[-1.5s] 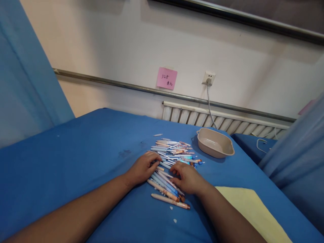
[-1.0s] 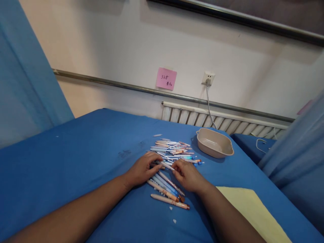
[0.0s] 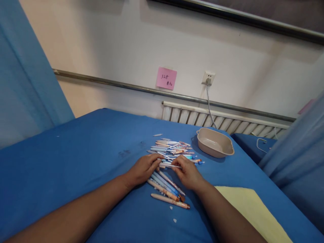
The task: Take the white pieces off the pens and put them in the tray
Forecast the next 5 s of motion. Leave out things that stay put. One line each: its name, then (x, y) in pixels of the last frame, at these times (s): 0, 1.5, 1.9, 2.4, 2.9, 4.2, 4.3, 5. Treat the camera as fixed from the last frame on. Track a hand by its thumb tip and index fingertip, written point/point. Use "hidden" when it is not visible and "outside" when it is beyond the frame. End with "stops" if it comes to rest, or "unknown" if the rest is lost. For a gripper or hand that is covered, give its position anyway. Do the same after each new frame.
pale pastel pen: (168, 165) (161, 160) (162, 160) (158, 160) (158, 160) hidden hidden hidden
pink patterned pen: (172, 183) (172, 183) (172, 183) (172, 183) (172, 183) (168, 167) stops
left hand: (161, 162)/(165, 160) (158, 158)/(159, 154) (160, 161)/(161, 156) (157, 160)/(158, 154) (156, 160)/(158, 156) (161, 166)/(165, 163) (162, 165)/(165, 163) (162, 165)/(166, 157)
right hand: (174, 169)/(173, 168) (180, 166)/(178, 165) (178, 161)/(177, 158) (180, 167)/(178, 164) (183, 167)/(183, 166) (175, 170)/(172, 169) stops

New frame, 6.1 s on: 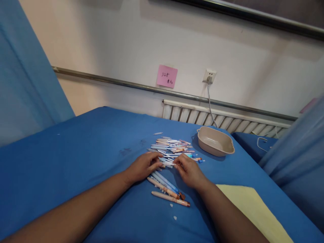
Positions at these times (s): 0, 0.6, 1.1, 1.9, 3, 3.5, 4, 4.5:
pink patterned pen: (168, 164) (162, 160) hidden hidden hidden hidden hidden hidden
light blue pen with teal end: (166, 180) (166, 180) (166, 180) (166, 180) (164, 175) (164, 174) (167, 164) (167, 165)
left hand: (162, 163)/(164, 158) (159, 160)/(160, 156) (160, 163)/(162, 158) (155, 157)/(156, 153) (157, 159)/(160, 157) (159, 163)/(161, 161) (163, 167)/(164, 166) (163, 163)/(161, 169)
right hand: (177, 166)/(174, 165) (182, 162)/(180, 161) (179, 165)/(176, 166) (182, 167)/(181, 168) (174, 181)/(169, 178) (173, 179)/(169, 176) (174, 164)/(174, 167) (173, 166)/(174, 168)

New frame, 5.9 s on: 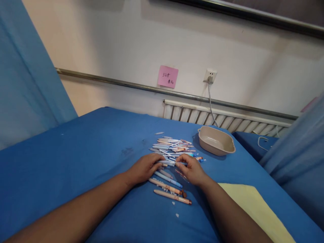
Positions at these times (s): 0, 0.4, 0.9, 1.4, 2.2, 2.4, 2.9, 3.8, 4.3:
light blue pen with teal end: (168, 163) (161, 160) (160, 159) hidden hidden hidden hidden hidden hidden
light blue pen with blue end: (169, 180) (169, 180) (169, 180) (169, 180) (166, 176) (168, 173) (169, 168) (167, 165) (164, 163)
left hand: (162, 165)/(166, 162) (158, 159)/(161, 157) (158, 160)/(160, 159) (160, 163)/(162, 161) (163, 165)/(164, 167) (164, 167)/(164, 168) (165, 167)/(166, 168) (165, 166)/(167, 155) (162, 164)/(164, 163)
right hand: (177, 164)/(177, 165) (183, 165)/(183, 165) (183, 164)/(182, 167) (190, 165)/(188, 165) (176, 183)/(173, 179) (178, 179)/(173, 175) (174, 171)/(173, 173) (175, 169)/(175, 169) (184, 170)/(184, 168)

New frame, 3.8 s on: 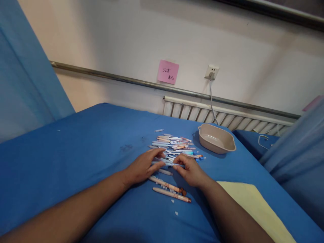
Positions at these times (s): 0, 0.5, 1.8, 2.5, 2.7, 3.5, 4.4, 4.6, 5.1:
peach pen with orange pattern: (165, 184) (165, 184) (165, 184) (162, 186) (165, 180) (169, 166) (163, 161) (161, 165) (160, 173)
left hand: (164, 164)/(167, 152) (162, 162)/(163, 161) (160, 167)/(160, 166) (161, 164)/(161, 166) (162, 165)/(162, 166) (165, 166)/(167, 162) (160, 161)/(164, 157) (161, 167)/(164, 160) (164, 167)/(163, 170)
right hand: (175, 166)/(174, 166) (183, 167)/(183, 166) (179, 172)/(176, 169) (168, 192)/(168, 185) (172, 185)/(169, 184) (173, 169)/(173, 169) (182, 165)/(182, 165) (184, 163)/(184, 163) (174, 170)/(173, 170)

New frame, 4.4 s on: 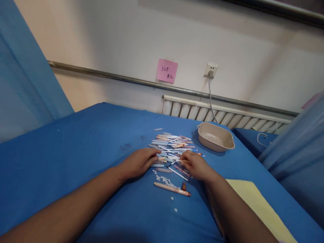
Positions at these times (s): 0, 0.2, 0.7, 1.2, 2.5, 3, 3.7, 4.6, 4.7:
peach pen with orange pattern: (162, 159) (159, 163) (158, 170) stops
peach pen with red end: (172, 189) (172, 189) (172, 189) (172, 189) (167, 163) (166, 164) (165, 165) (163, 161) (163, 161)
left hand: (159, 159)/(163, 155) (160, 165)/(162, 159) (163, 165)/(162, 168) (155, 162)/(156, 160) (163, 165)/(166, 163) (165, 166)/(167, 158) (164, 167)/(167, 155) (158, 161)/(161, 162) (159, 162)/(162, 162)
right hand: (181, 163)/(181, 164) (183, 161)/(182, 162) (173, 168)/(172, 168) (176, 171)/(176, 167) (173, 167)/(173, 169) (173, 168)/(172, 168) (173, 168)/(173, 168) (176, 160)/(176, 161) (174, 164)/(174, 165)

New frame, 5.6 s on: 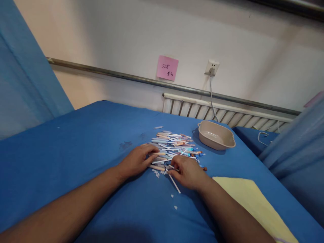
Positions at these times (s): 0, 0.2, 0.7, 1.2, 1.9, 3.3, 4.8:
thin white pen refill: (174, 183) (169, 173) hidden hidden hidden hidden hidden
beige plastic tray: (217, 136) (217, 136) (217, 136) (217, 136) (217, 136) (217, 136) (222, 145)
left hand: (158, 155)/(161, 154) (159, 156)/(161, 156) (164, 164)/(166, 163) (165, 166)/(169, 163) (173, 165)/(176, 161) (138, 89)/(148, 113) (158, 137)/(154, 152)
right hand: (170, 173)/(172, 168) (171, 178)/(170, 173) (174, 167)/(171, 168) (180, 155)/(177, 155) (182, 150)/(180, 151) (246, 108)/(225, 123) (229, 160)/(228, 162)

